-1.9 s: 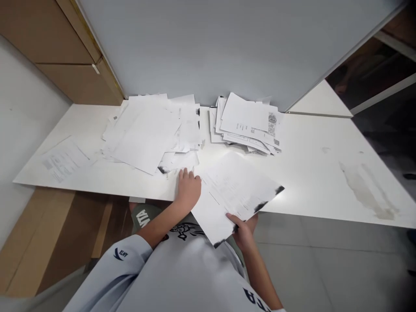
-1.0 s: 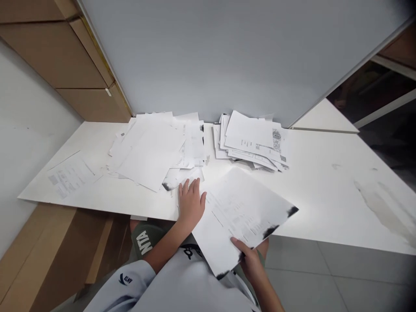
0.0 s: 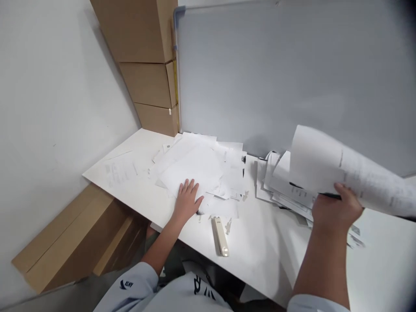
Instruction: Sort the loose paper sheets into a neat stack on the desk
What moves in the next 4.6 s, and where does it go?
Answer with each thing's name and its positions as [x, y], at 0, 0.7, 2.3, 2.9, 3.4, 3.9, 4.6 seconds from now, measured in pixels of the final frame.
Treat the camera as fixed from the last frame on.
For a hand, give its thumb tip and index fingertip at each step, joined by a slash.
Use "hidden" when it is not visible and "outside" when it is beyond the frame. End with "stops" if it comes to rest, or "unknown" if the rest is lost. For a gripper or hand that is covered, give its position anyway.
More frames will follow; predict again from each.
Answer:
white printed sheets with black edge marks: [344, 173] [320, 193] stops
mostly blank sheets with black edge marks: [192, 167] [188, 169] [160, 230] [152, 234] [145, 237] [148, 245] [141, 241]
certificate sheets with emblem and dense text: hidden hidden hidden hidden hidden [141, 214] [160, 226]
printed form with black edge marks: hidden hidden hidden hidden [174, 216] [187, 212] [207, 157]
left hand: [202, 196]/[199, 184] [191, 189]/[194, 186] [142, 247]/[142, 243] unknown
right hand: [333, 186]/[327, 178] [222, 218]/[220, 210] unknown

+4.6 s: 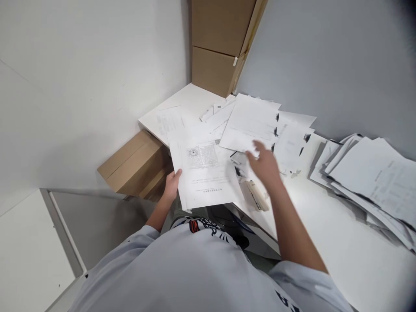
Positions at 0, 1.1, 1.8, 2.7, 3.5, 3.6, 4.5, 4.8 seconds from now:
mostly blank sheets with black edge marks: [182, 178] [168, 174] [178, 176] outside outside outside outside [319, 256]
certificate sheets with emblem and dense text: [205, 169] [214, 130] [236, 122] stops
beige stapler: [256, 195] [256, 195] [256, 195] [256, 195] [256, 195] [256, 195] [258, 186] [254, 185]
left hand: [183, 169]/[184, 169] [149, 176]/[150, 176] unknown

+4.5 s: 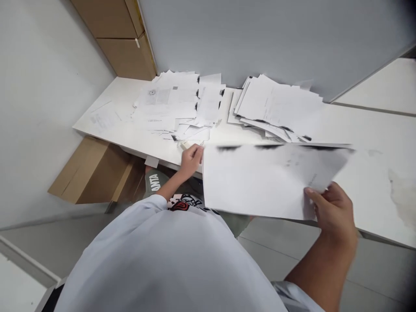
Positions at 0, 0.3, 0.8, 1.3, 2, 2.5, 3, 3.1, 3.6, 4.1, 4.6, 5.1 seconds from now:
mostly blank sheets with black edge marks: [270, 180] [234, 179] [233, 173] [231, 167] [232, 166] [281, 100] [267, 112] stops
certificate sheets with emblem and dense text: [158, 104] [158, 104] [158, 104] [158, 104] [158, 104] [158, 104] [158, 104] [150, 104] [144, 102] [143, 102] [144, 102] [146, 108]
printed form with black edge marks: [185, 97] [185, 97] [185, 97] [185, 97] [185, 97] [185, 97] [185, 97] [185, 97] [185, 97] [185, 97] [178, 98] [178, 111]
left hand: [201, 145]/[200, 155] [190, 149]/[192, 142] [192, 149]/[195, 140] [196, 152]/[194, 136] [192, 153]/[198, 147] [191, 152]/[195, 149] [165, 131]/[161, 118] [165, 128]/[163, 118] [143, 119]/[146, 120] [164, 118]/[165, 115] [169, 119]/[169, 108] [153, 126]/[156, 112]
right hand: [301, 188]/[308, 184] [264, 172]/[266, 170] [260, 164]/[260, 159] [258, 163]/[259, 161] [262, 161]/[264, 160] [314, 111]/[318, 112] [305, 190]/[297, 180] unknown

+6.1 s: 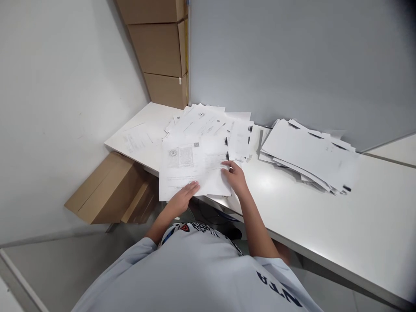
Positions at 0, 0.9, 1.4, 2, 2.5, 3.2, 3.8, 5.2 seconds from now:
certificate sheets with emblem and dense text: [182, 167] [192, 165] [180, 161] [193, 180] [190, 164] [216, 180] [273, 223] [315, 156]
left hand: [188, 196]/[202, 186] [184, 193]/[182, 176] [164, 169]/[138, 161] [155, 162]/[155, 163] [150, 161]/[150, 160] [162, 166]/[167, 163] [238, 187]/[238, 175] [233, 188]/[236, 186]
right hand: [222, 169]/[221, 164] [209, 164]/[208, 153] [204, 159]/[190, 147] [229, 175]/[236, 154] [217, 192]/[214, 186] [249, 209]/[245, 204] [318, 236]/[312, 227] [347, 179]/[357, 176]

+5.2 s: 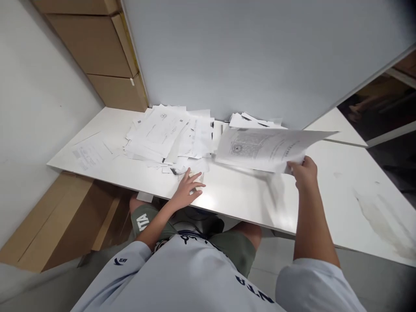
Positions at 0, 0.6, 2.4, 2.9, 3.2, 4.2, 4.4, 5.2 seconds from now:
certificate sheets with emblem and QR code: [158, 130] [158, 130] [174, 143] [177, 152] [207, 164] [261, 193] [251, 196] [166, 185]
left hand: [203, 191]/[206, 188] [201, 195]/[205, 189] [167, 167]/[174, 157] [179, 179]/[179, 174] [189, 191]/[198, 185] [155, 146]/[138, 139] [150, 145]/[137, 136] unknown
right hand: [289, 163]/[295, 159] [280, 161]/[297, 155] [279, 192]/[283, 186] [234, 200]/[232, 195] [208, 187]/[199, 185] [250, 210]/[260, 201] [250, 208]/[260, 199] [186, 205]/[183, 189]

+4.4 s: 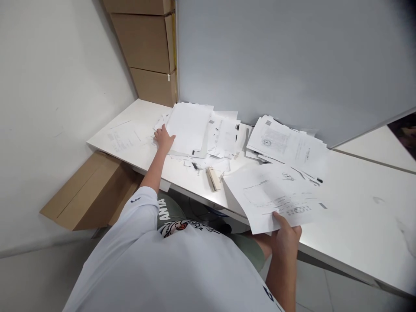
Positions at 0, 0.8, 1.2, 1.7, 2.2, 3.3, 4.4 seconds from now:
certificate sheets with emblem and QR code: [276, 198] [190, 172] [182, 194] [180, 179] [203, 169] [340, 208] [306, 226]
right hand: [273, 210]/[284, 204] [209, 194]/[205, 180] [202, 202]/[205, 190] [199, 188]/[209, 172] [241, 174]/[241, 171] [360, 228]/[391, 230] [346, 236]/[347, 234]

